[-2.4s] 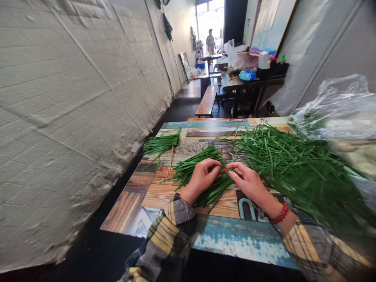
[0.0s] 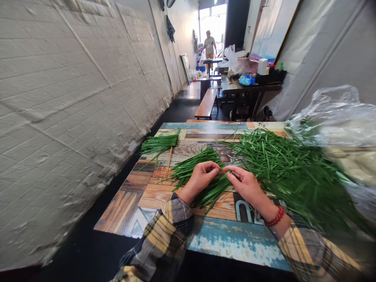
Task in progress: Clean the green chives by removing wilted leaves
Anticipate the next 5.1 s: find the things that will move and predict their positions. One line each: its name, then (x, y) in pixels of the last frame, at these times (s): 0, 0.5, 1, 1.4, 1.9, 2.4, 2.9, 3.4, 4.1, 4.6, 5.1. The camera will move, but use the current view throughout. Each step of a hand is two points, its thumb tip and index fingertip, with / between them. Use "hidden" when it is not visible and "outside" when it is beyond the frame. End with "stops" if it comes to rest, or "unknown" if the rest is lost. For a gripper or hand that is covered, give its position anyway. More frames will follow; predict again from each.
small bunch of green chives: (216, 190) (215, 190) (215, 189) (214, 189) (211, 187) (212, 186) (212, 185) (212, 184) (211, 176) (210, 181) (211, 181)
left hand: (222, 170)/(221, 173) (221, 172)/(222, 174) (210, 164)/(214, 164) (207, 167)/(212, 165) (205, 165)/(208, 168) (210, 168)/(211, 171) (211, 172)/(211, 172) (211, 171)/(211, 172) (213, 161)/(213, 163) (213, 164)/(216, 167) (214, 164)/(215, 165)
right hand: (227, 174)/(222, 171) (227, 174)/(225, 164) (227, 174)/(224, 173) (225, 174)/(223, 173) (222, 172)/(221, 171) (222, 174)/(222, 172) (222, 174)/(221, 170) (221, 173)/(219, 170) (217, 165)/(214, 163) (218, 166)/(216, 164) (218, 168)/(216, 166)

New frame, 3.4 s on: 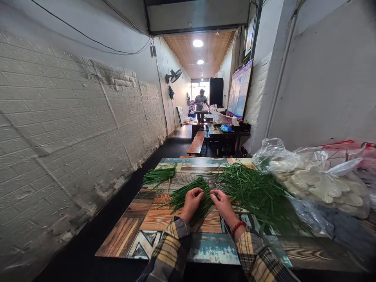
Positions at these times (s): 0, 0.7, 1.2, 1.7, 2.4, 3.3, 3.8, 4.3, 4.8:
left hand: (204, 193)/(204, 195) (205, 186)/(206, 188) (206, 188)/(208, 190) (206, 187)/(207, 189) (206, 188)/(208, 188) stops
right hand: (211, 194)/(210, 194) (209, 188)/(207, 188) (209, 189)/(208, 189) (209, 190)/(208, 190) (209, 191)/(207, 190) (210, 192)/(209, 185) (210, 192)/(208, 185) (210, 192)/(208, 187) (210, 191)/(210, 189)

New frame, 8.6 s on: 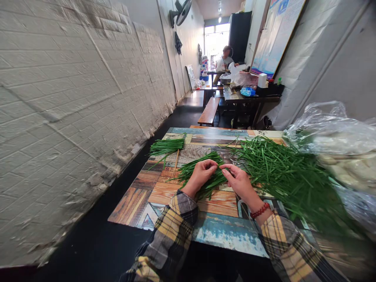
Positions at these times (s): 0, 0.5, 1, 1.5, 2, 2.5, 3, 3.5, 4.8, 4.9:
left hand: (219, 167)/(218, 168) (219, 168)/(220, 168) (219, 169)/(220, 169) (221, 172)/(223, 174) (207, 164)/(210, 164) (208, 169)/(210, 170) (216, 167)/(215, 170) (218, 170)/(219, 171) stops

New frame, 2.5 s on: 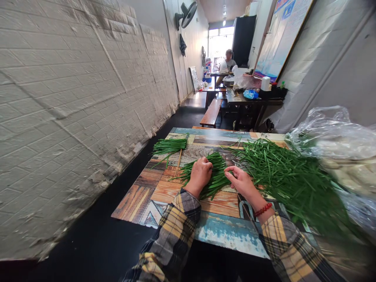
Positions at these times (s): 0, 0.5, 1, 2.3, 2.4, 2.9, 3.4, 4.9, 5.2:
left hand: (211, 169)/(212, 170) (219, 168)/(218, 170) (221, 170)/(222, 171) (221, 171)/(222, 171) (221, 171)/(222, 172) (220, 173)/(224, 175) (209, 166)/(210, 165) (213, 165)/(214, 167) (214, 165)/(215, 167)
right hand: (225, 173)/(225, 172) (224, 172)/(223, 172) (225, 172)/(223, 171) (225, 172)/(224, 166) (225, 173)/(224, 164) (225, 173)/(226, 171) stops

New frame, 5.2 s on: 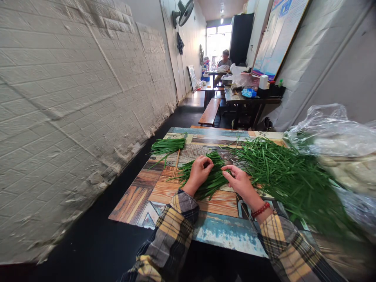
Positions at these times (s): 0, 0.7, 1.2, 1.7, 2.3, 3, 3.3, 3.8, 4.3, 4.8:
left hand: (212, 165)/(213, 167) (215, 167)/(216, 168) (219, 169)/(221, 173) (220, 172)/(223, 171) (217, 166)/(218, 169) (220, 168)/(221, 171) (220, 168)/(221, 170) (220, 169)/(221, 171) (220, 170)/(221, 173) (213, 164)/(216, 165)

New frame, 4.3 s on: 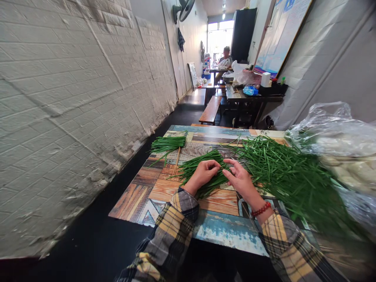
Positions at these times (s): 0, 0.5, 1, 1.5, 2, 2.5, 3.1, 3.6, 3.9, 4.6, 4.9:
left hand: (221, 169)/(222, 172) (214, 163)/(217, 164) (212, 171)/(214, 170) (213, 166)/(215, 166) (218, 166)/(217, 169) (214, 167)/(216, 167) (214, 164)/(215, 164) (215, 165)/(216, 163) (219, 165)/(218, 164) (220, 167)/(220, 169) (221, 170)/(222, 170)
right hand: (223, 171)/(223, 163) (224, 171)/(225, 169) (223, 173)/(222, 172) (224, 171)/(223, 170) stops

